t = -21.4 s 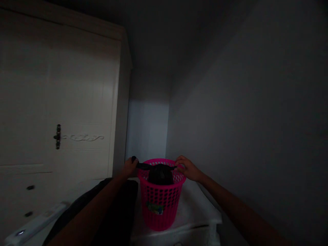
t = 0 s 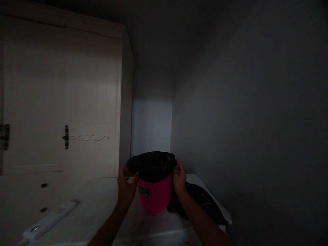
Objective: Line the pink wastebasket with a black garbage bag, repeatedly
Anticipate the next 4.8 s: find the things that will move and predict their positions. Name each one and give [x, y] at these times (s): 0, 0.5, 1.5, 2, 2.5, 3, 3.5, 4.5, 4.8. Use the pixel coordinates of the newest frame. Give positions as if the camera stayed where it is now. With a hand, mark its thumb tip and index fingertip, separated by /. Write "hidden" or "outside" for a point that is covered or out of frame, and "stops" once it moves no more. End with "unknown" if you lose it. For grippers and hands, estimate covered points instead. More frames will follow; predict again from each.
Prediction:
pink plastic wastebasket: [155, 193] [155, 193] [155, 193] [155, 193] [155, 193] [164, 188] [166, 192] [171, 202] [171, 202]
black garbage bag: [152, 165] [154, 162] [144, 144] [105, 152] [105, 170] [105, 191] stops
black garbage bag: [202, 204] [202, 204] [202, 204] [202, 204] [191, 199] [204, 158] [172, 146] [166, 167] [166, 167]
left hand: [138, 173]/[130, 164] [152, 171]/[149, 173] [153, 167]/[150, 161] [100, 168]/[104, 161] unknown
right hand: [174, 167]/[175, 159] [177, 158]/[174, 154] [141, 130]/[135, 110] [154, 135]/[153, 121] [197, 206]/[187, 189] [204, 139]/[201, 137] [180, 130]/[180, 128] [170, 162]/[168, 162] [178, 163]/[177, 162]

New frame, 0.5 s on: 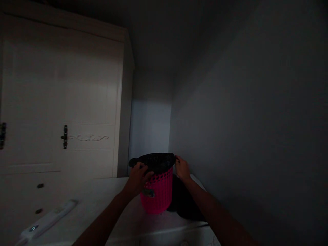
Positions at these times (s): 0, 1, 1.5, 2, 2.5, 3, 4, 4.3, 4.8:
pink plastic wastebasket: [157, 191] [157, 191] [157, 191] [157, 191] [164, 187] [166, 191] [173, 198] stops
black garbage bag: [154, 163] [146, 145] [107, 153] [107, 170] [107, 190] stops
black garbage bag: [186, 202] [186, 202] [186, 202] [189, 199] [202, 160] [172, 148] [166, 167] stops
left hand: [151, 171]/[149, 173] [153, 167]/[150, 161] [101, 168]/[106, 161] unknown
right hand: [176, 159]/[173, 156] [143, 131]/[138, 113] [155, 136]/[154, 123] [195, 206]/[185, 190] [202, 141]/[200, 139] [180, 132]/[179, 130] [169, 163]/[167, 163] [177, 164]/[176, 163] [172, 161]/[170, 155]

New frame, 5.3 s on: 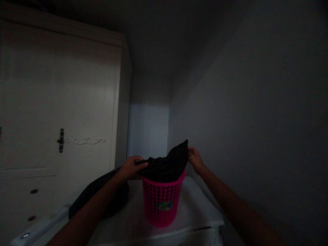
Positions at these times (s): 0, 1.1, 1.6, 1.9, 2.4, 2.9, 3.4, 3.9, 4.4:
black garbage bag: [165, 166] [161, 176] [161, 182] [161, 185] stops
left hand: [148, 162]/[144, 164] [138, 170]/[140, 168] unknown
right hand: [187, 151]/[184, 149] [179, 168]/[175, 165] unknown

